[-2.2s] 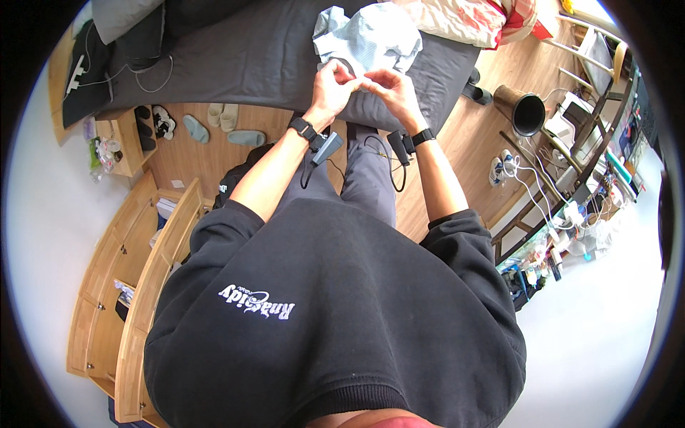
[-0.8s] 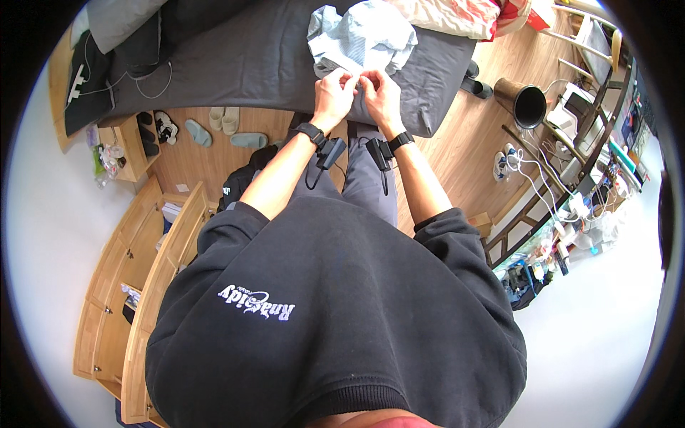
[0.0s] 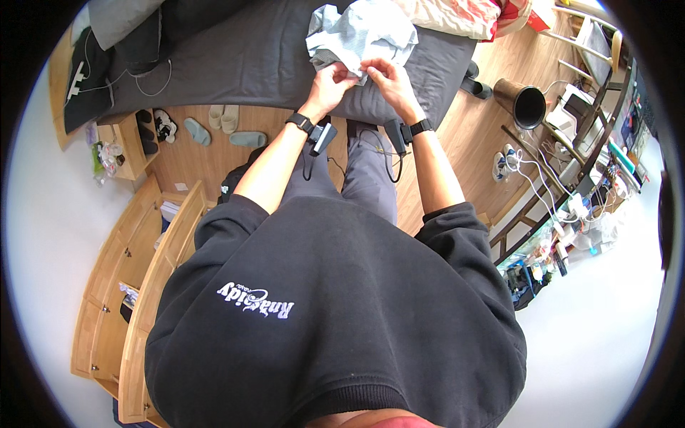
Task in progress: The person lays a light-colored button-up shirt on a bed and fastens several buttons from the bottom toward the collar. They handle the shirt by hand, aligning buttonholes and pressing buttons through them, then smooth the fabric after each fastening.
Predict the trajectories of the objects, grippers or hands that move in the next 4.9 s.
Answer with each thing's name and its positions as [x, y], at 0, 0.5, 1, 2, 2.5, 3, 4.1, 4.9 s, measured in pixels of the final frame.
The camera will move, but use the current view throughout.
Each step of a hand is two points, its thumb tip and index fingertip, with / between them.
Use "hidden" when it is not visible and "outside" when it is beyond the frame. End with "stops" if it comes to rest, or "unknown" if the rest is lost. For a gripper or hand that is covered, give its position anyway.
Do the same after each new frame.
light blue striped button-up shirt: [362, 35] [363, 31] [348, 41] [318, 70] [321, 96] [322, 103] [329, 92] [327, 100]
left hand: [357, 79]/[357, 69] [350, 50]/[351, 25] [325, 2]/outside [276, 14]/outside [308, 44]/outside [307, 62]/[317, 57] [331, 59]/[328, 48] [336, 64]/[336, 54]
right hand: [366, 70]/[364, 67] [376, 54]/[379, 45] [409, 23]/[406, 11] [386, 68]/[373, 50] [355, 56]/[362, 45] [381, 67]/[386, 54] [361, 67]/[361, 43] [359, 68]/[364, 50]

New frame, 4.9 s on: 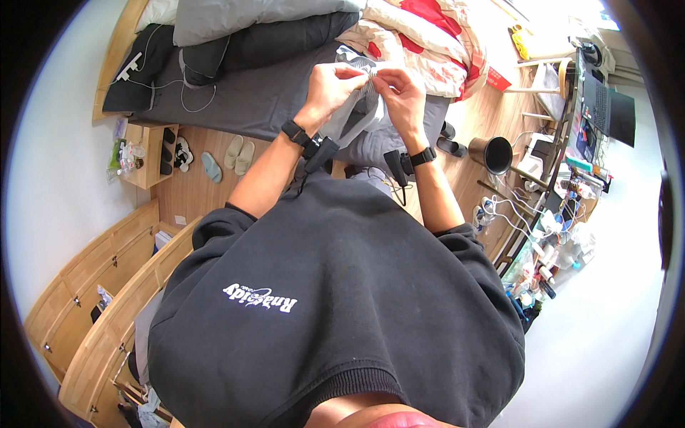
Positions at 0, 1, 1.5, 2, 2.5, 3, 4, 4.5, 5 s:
light blue striped button-up shirt: [356, 98] [355, 107] [356, 112] [359, 107] [356, 98] [367, 92] [360, 102] [359, 108] [369, 102]
left hand: [364, 79]/[363, 76] [359, 80]/[362, 78] [363, 81]/[365, 79] [368, 75]/[359, 65] [354, 53]/[350, 48] [359, 90]/[349, 78] [345, 75]/[349, 81] [335, 71]/[341, 70] [352, 84]/[356, 81]
right hand: [376, 80]/[379, 72] [371, 84]/[374, 79] [370, 88]/[374, 81] [376, 71]/[373, 75] [373, 74]/[374, 72] [394, 64]/[388, 60] [403, 85]/[414, 91] [405, 102]/[415, 106] [383, 89]/[384, 92]

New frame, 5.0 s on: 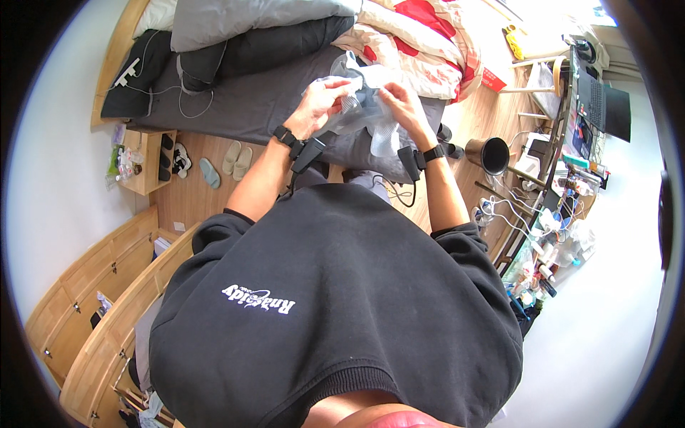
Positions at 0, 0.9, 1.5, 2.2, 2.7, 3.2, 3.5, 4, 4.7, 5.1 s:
light blue striped button-up shirt: [365, 105] [360, 120] [361, 121] [357, 119] [357, 121] [355, 118] stops
left hand: [348, 87]/[352, 84] [356, 110]/[358, 105] [357, 103]/[360, 101] [358, 97]/[359, 97] [357, 96]/[360, 96] [359, 95]/[363, 92] [357, 96]/[358, 93] [354, 91]/[355, 88] [356, 91]/[357, 92] [356, 89]/[344, 84]
right hand: [379, 92]/[380, 95] [372, 106]/[369, 106] [367, 108]/[365, 106] [370, 106]/[366, 101] [366, 98]/[365, 93] [366, 100]/[366, 93] [361, 101]/[362, 93] [360, 96]/[360, 89] [359, 100]/[362, 93] [359, 93]/[359, 92]

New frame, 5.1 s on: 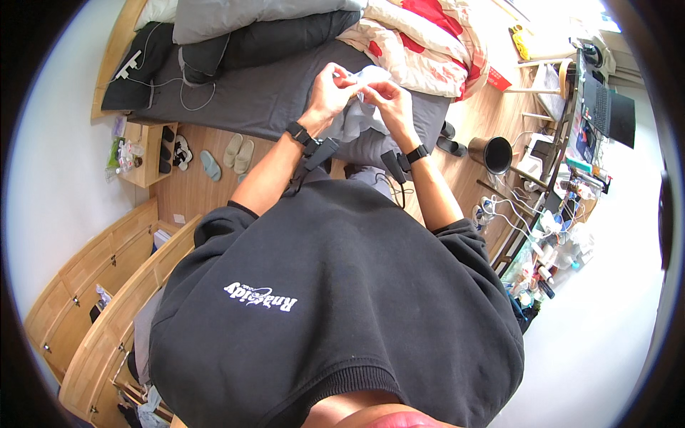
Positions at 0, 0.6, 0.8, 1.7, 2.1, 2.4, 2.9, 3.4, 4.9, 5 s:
light blue striped button-up shirt: [359, 111] [359, 108] [360, 109] [359, 112] [368, 70] [379, 12] [357, 37] [355, 83] stops
left hand: [361, 85]/[349, 79] [369, 95]/[366, 90] [353, 77]/[359, 82] [311, 82]/[316, 76] [291, 4]/[298, 1] outside [320, 87]/[324, 78] [342, 134]/[341, 130] [344, 103]/[344, 104] [345, 103]/[344, 104]
right hand: [364, 90]/[364, 88] [381, 77]/[378, 77] [369, 94]/[373, 96] [422, 109]/[432, 105] [453, 45]/[463, 41] outside [411, 102]/[415, 97] [365, 139]/[364, 137] [356, 105]/[357, 104] [355, 104]/[357, 104]

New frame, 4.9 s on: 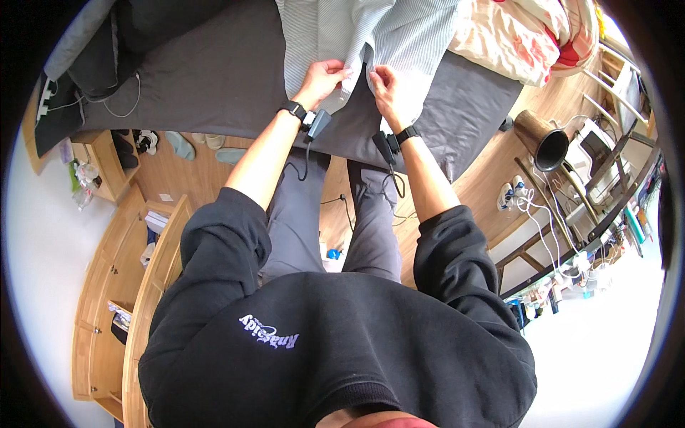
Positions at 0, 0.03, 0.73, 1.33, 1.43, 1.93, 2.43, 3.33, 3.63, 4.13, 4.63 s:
left hand: [350, 71]/[349, 68] [351, 72]/[350, 69] [360, 73]/[359, 74] [363, 74]/[361, 75] [363, 74]/[360, 76] [365, 76]/[362, 75] [366, 74]/[366, 75] [363, 77]/[362, 77] stops

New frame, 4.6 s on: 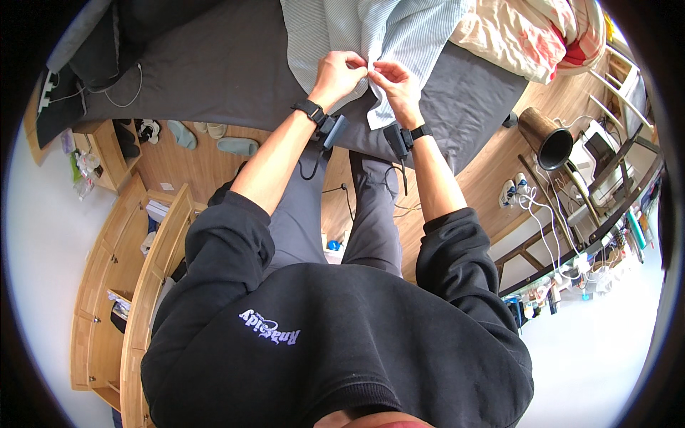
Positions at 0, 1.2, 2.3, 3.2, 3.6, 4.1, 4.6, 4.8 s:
left hand: [366, 67]/[363, 65] [367, 60]/[367, 66] [362, 61]/[358, 59] [358, 60]/[358, 63] [357, 62]/[350, 60] [356, 60]/[350, 52] [351, 78]/[356, 66] [356, 77]/[362, 70]
right hand: [372, 72]/[373, 64] [366, 69]/[369, 59] [365, 71]/[369, 65] [364, 69]/[367, 65] [362, 71]/[368, 66] [388, 60]/[387, 60] [355, 78]/[370, 72] [366, 74]/[371, 68]

